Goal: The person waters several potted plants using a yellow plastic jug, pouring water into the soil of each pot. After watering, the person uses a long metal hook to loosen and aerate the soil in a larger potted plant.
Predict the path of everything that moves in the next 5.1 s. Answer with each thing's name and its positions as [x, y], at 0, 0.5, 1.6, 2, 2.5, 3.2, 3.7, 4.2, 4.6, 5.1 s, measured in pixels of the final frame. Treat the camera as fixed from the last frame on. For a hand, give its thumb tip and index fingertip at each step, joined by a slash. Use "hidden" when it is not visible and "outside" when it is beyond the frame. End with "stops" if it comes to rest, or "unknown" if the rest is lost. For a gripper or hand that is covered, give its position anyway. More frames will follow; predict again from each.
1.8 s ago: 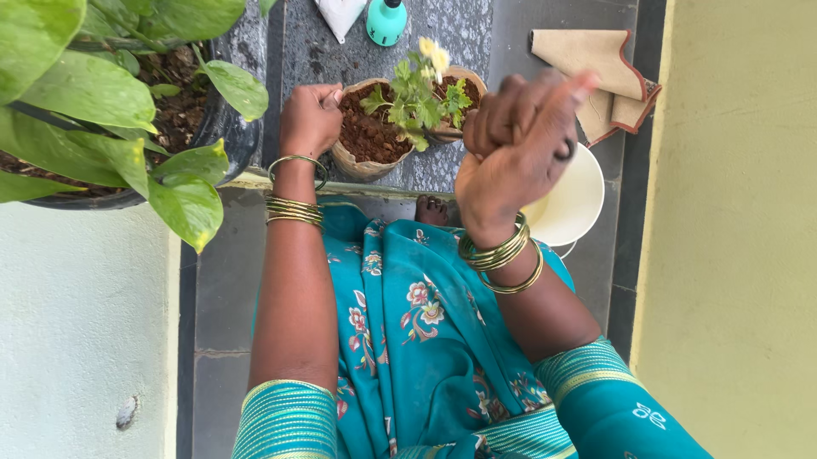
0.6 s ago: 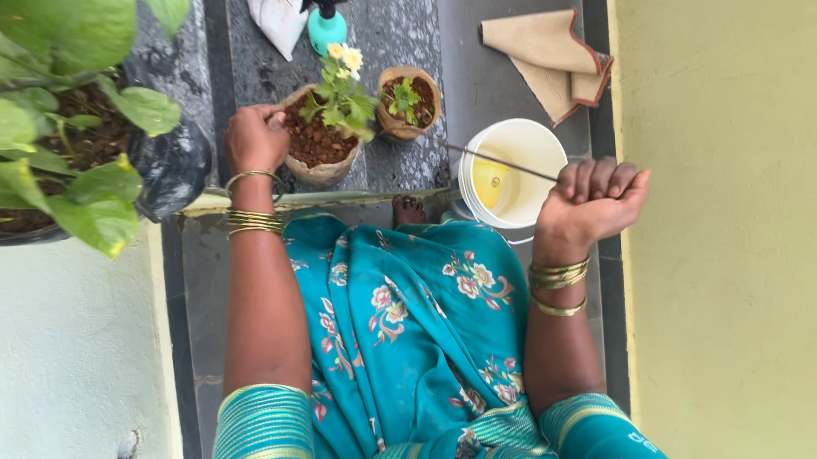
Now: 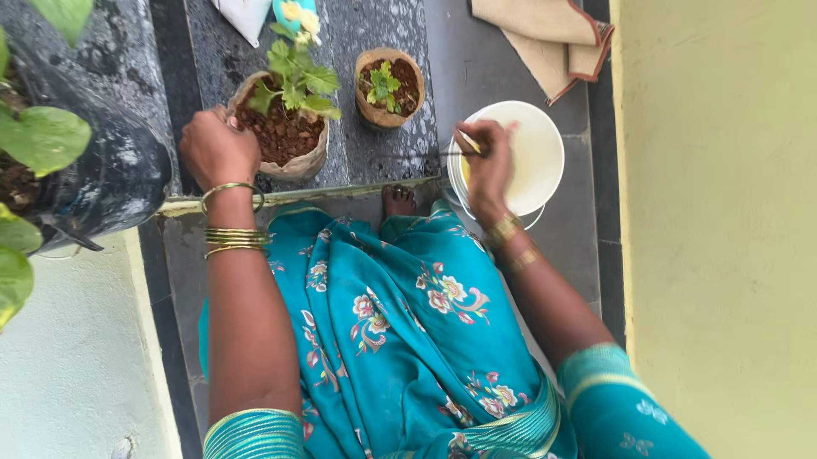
yellow plastic jug: [467, 163] [467, 163] [491, 186] [511, 167] [493, 173] [423, 140] [451, 109] [395, 99] [358, 129] [348, 127]
long thin metal hook: [431, 154] [368, 167] [363, 158] stops
left hand: [232, 125]/[234, 126] [248, 123]/[238, 116] [150, 102]/[188, 132] [158, 107]/[122, 93] [435, 162]/[425, 146] [408, 133]/[406, 111] [261, 112]/[296, 132] [287, 142]/[278, 134] [259, 123]/[242, 117] [243, 113]/[238, 113]
right hand: [509, 124]/[475, 130] [388, 222]/[386, 210] [471, 196]/[479, 181] [498, 199]/[496, 198] [511, 203]/[495, 196] [502, 157]/[480, 163] [553, 47]/[532, 67] [486, 39]/[472, 58] [441, 68]/[443, 100] [437, 68]/[432, 95]

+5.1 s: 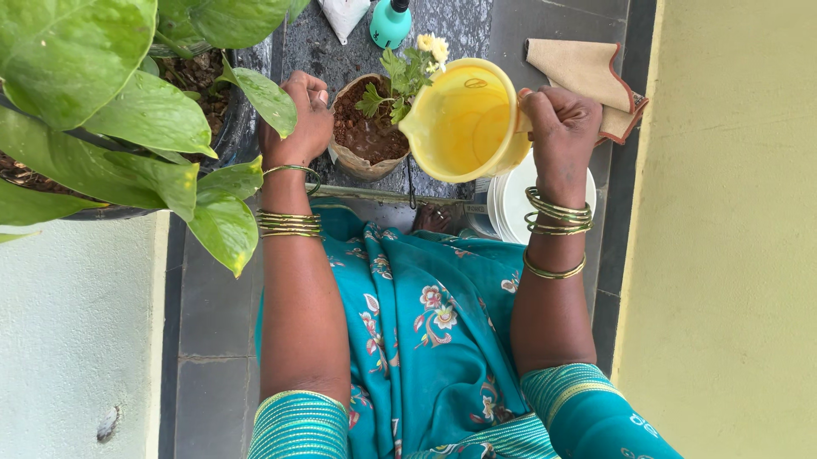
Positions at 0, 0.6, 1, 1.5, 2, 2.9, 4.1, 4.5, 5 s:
yellow plastic jug: [465, 121] [466, 122] [492, 122] [478, 127] [563, 102] [591, 86] [596, 88] [593, 88] [586, 93]
left hand: [325, 94]/[319, 94] [331, 96]/[320, 101] [332, 98]/[321, 102] [333, 98]/[320, 100] [330, 100]/[321, 106] [325, 71]/[309, 65] stops
right hand: [532, 93]/[520, 115] [530, 94]/[521, 122] [566, 98]/[551, 111] [542, 98]/[534, 127] [648, 97]/[638, 108] [649, 109]/[637, 110] [647, 116]/[638, 123] [644, 115]/[636, 121] [643, 115]/[635, 101]

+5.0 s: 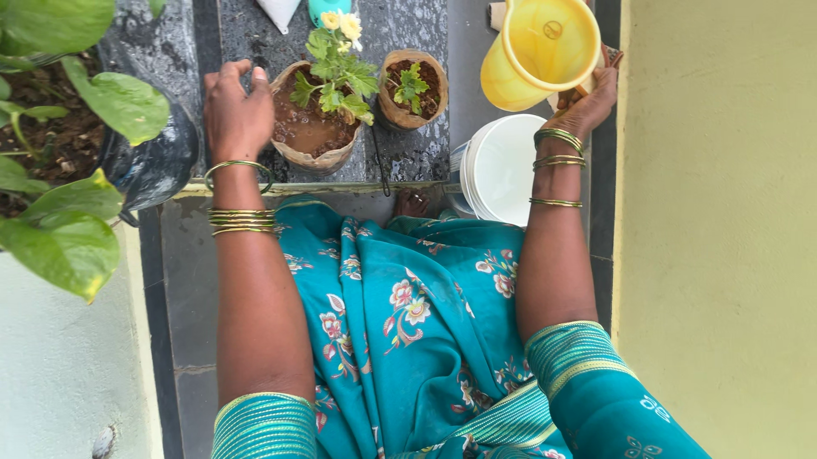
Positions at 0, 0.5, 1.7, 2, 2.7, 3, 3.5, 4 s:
yellow plastic jug: [541, 51] [490, 90] [486, 85] [486, 88] [565, 78] [587, 59] [479, 48] [422, 63]
left hand: [259, 70]/[245, 66] [263, 72]/[250, 68] [261, 78]/[249, 73] [260, 78]/[247, 74] [265, 62]/[251, 56] [271, 65]/[254, 53] [230, 20]/[212, 15] [6, 10]/outside
right hand: [603, 66]/[594, 52] [538, 65]/[532, 90] [531, 62]/[522, 89] [535, 64]/[526, 85] [617, 83]/[614, 67] [647, 84]/[632, 92] [546, 53]/[540, 67] [512, 36]/[493, 47]

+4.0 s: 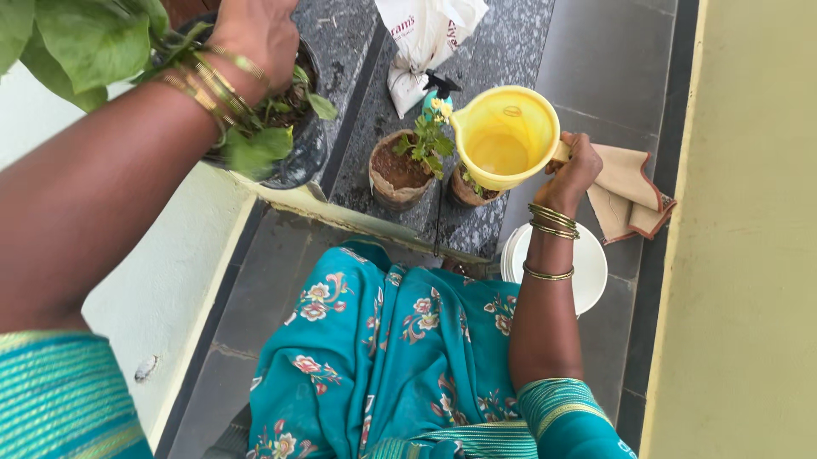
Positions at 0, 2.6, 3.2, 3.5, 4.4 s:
yellow plastic jug: [506, 136] [341, 32] [343, 47] [329, 29] [315, 50]
left hand: [280, 47]/[276, 36] [268, 80]/[251, 50] stops
right hand: [575, 133]/[560, 137] outside outside/[367, 0] outside outside/[351, 3]

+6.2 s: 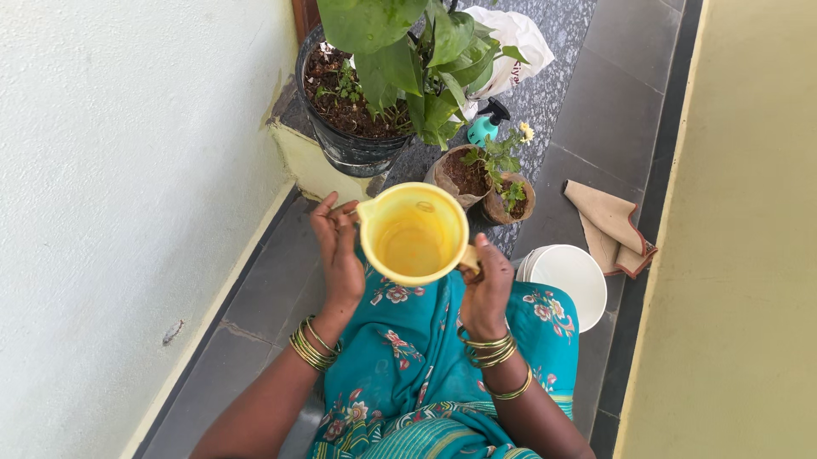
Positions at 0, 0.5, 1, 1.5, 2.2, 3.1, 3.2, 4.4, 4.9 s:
yellow plastic jug: [414, 233] [396, 232] [383, 217] [336, 210] [334, 207] [231, 165] [197, 142] [257, 48] [259, 41]
left hand: [341, 217]/[338, 195] [314, 218]/[332, 197] [326, 224]/[363, 203] [289, 224]/[322, 194] [288, 220]/[317, 192] [168, 173]/[206, 138] [168, 147]/[220, 125] outside/[252, 41] outside/[255, 20]
right hand: [486, 238]/[470, 247] [470, 247]/[451, 255] [414, 280]/[398, 274] [522, 421]/[519, 402] [519, 415]/[510, 392] [468, 226]/[465, 223] [466, 228]/[465, 225] [448, 235]/[448, 230] [446, 236]/[447, 232]

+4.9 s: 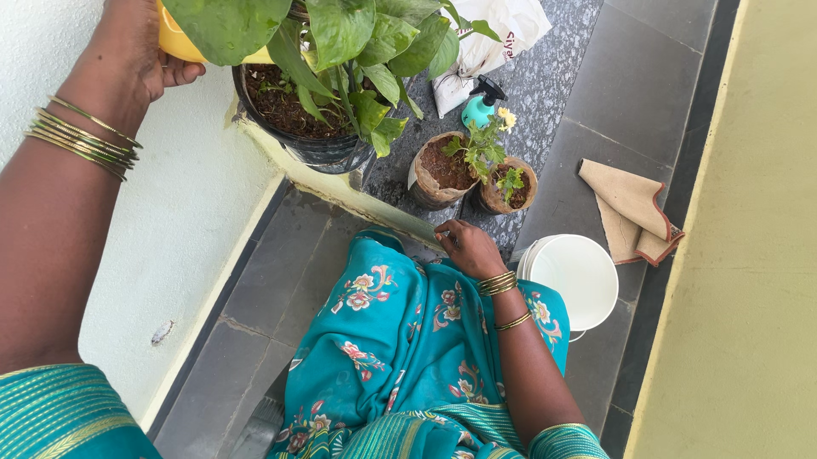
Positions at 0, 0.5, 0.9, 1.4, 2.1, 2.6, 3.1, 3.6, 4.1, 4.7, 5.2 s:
yellow plastic jug: [198, 36] [188, 33] [148, 84] [336, 260] [600, 293] [587, 294] [561, 293] [559, 289] [564, 280] stops
long thin metal hook: [460, 210] [460, 210] [460, 210] [460, 210] [460, 210] [460, 210] [460, 210] [460, 210] [460, 228] [471, 239] [514, 267]
left hand: outside/[194, 10] outside [61, 109]/[141, 88] [276, 226]/[320, 225] [316, 201]/[328, 147] [222, 286]/[204, 292] [275, 153]/[265, 150] [235, 136]/[238, 127] [273, 184]/[242, 183] [294, 182]/[265, 185] [320, 133]/[319, 121]
right hand: [439, 238]/[440, 233] [438, 239]/[439, 233] [438, 240]/[439, 235] [394, 304]/[399, 244] [604, 285]/[619, 287] [585, 286]/[593, 289] [565, 294]/[570, 292] [568, 266]/[568, 262] [460, 253]/[468, 252] [461, 241]/[465, 244] [548, 294]/[548, 301]

